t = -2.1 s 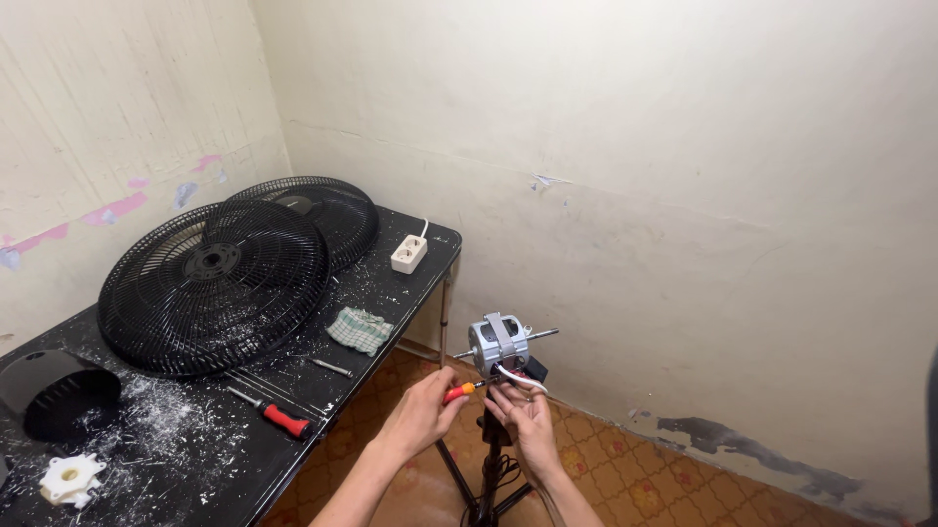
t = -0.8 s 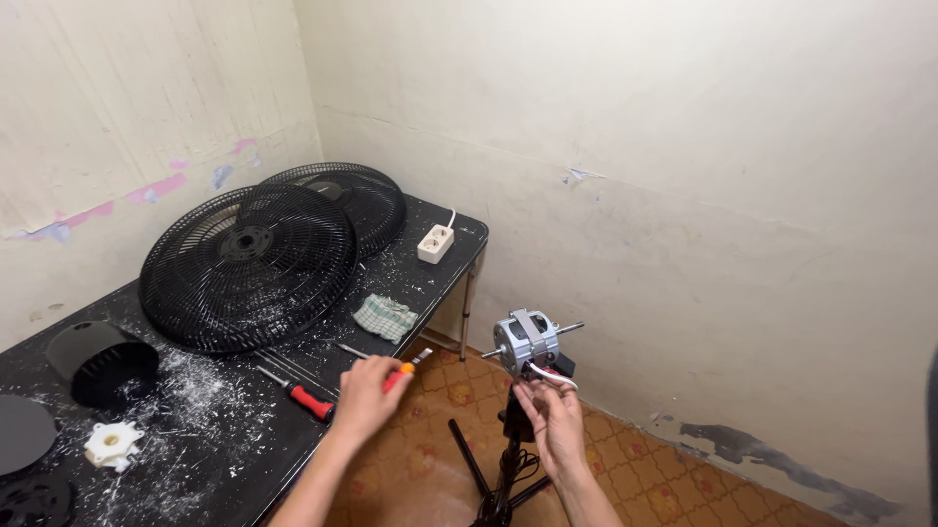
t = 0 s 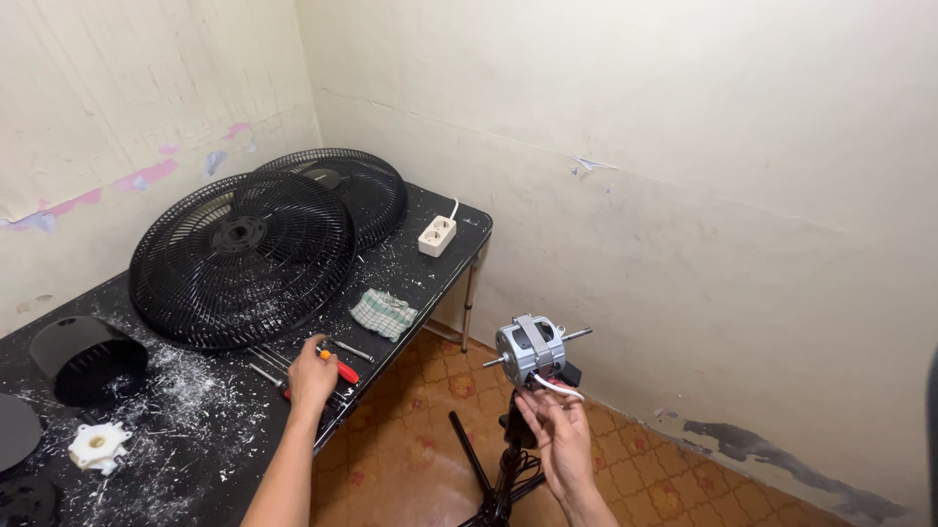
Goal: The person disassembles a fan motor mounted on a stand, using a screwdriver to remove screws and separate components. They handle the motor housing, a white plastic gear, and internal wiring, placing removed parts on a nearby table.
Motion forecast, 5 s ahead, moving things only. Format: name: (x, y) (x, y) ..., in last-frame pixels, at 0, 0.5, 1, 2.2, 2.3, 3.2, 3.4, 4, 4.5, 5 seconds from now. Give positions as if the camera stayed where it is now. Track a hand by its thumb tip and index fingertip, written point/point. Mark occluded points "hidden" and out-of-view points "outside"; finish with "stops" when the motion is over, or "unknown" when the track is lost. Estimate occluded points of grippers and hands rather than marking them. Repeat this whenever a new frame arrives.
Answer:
silver fan motor with wiring: (531, 347) (529, 344) (534, 347) (539, 345) (541, 345) (543, 347) (544, 347) (544, 351) (550, 363) (550, 363)
small silver screw: hidden hidden hidden hidden hidden hidden hidden (512, 398) (478, 394) (487, 399)
left hand: (333, 355)/(321, 334) (334, 357)/(321, 354) (483, 390)/(479, 384) (525, 383)/(523, 383) (525, 381)/(521, 378) (528, 386)/(526, 387) (529, 385)/(528, 385) (499, 396)/(513, 396) (474, 398)/(487, 406) (487, 405)/(498, 411)
right hand: (551, 397)/(548, 385) (549, 395)/(548, 385) (552, 400)/(550, 383) (552, 399)/(546, 380) (551, 398)/(545, 380) (553, 389)/(549, 382) (555, 387)/(552, 379) (561, 392)/(557, 385) (538, 424)/(538, 416) (511, 455)/(509, 436)

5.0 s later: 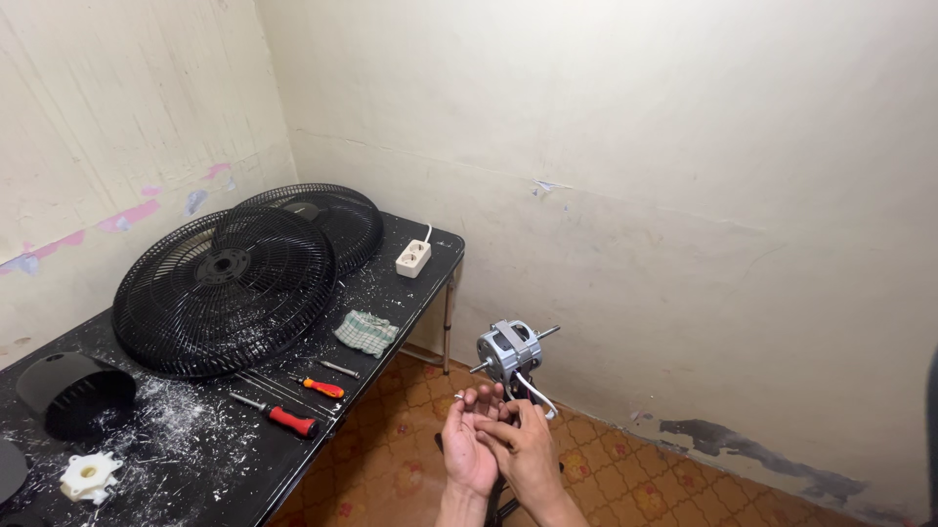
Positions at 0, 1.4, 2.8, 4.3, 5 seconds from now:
small silver screw: (459, 394) (489, 419) hidden (443, 447) hidden
left hand: (459, 400)/(469, 403) (437, 384)/(491, 357) (406, 406)/(460, 376) (399, 410)/(456, 378) (388, 412)/(446, 373)
right hand: (481, 439)/(478, 421) (503, 437)/(499, 421) (471, 452)/(445, 438) (455, 461)/(450, 441) (451, 462)/(441, 438)

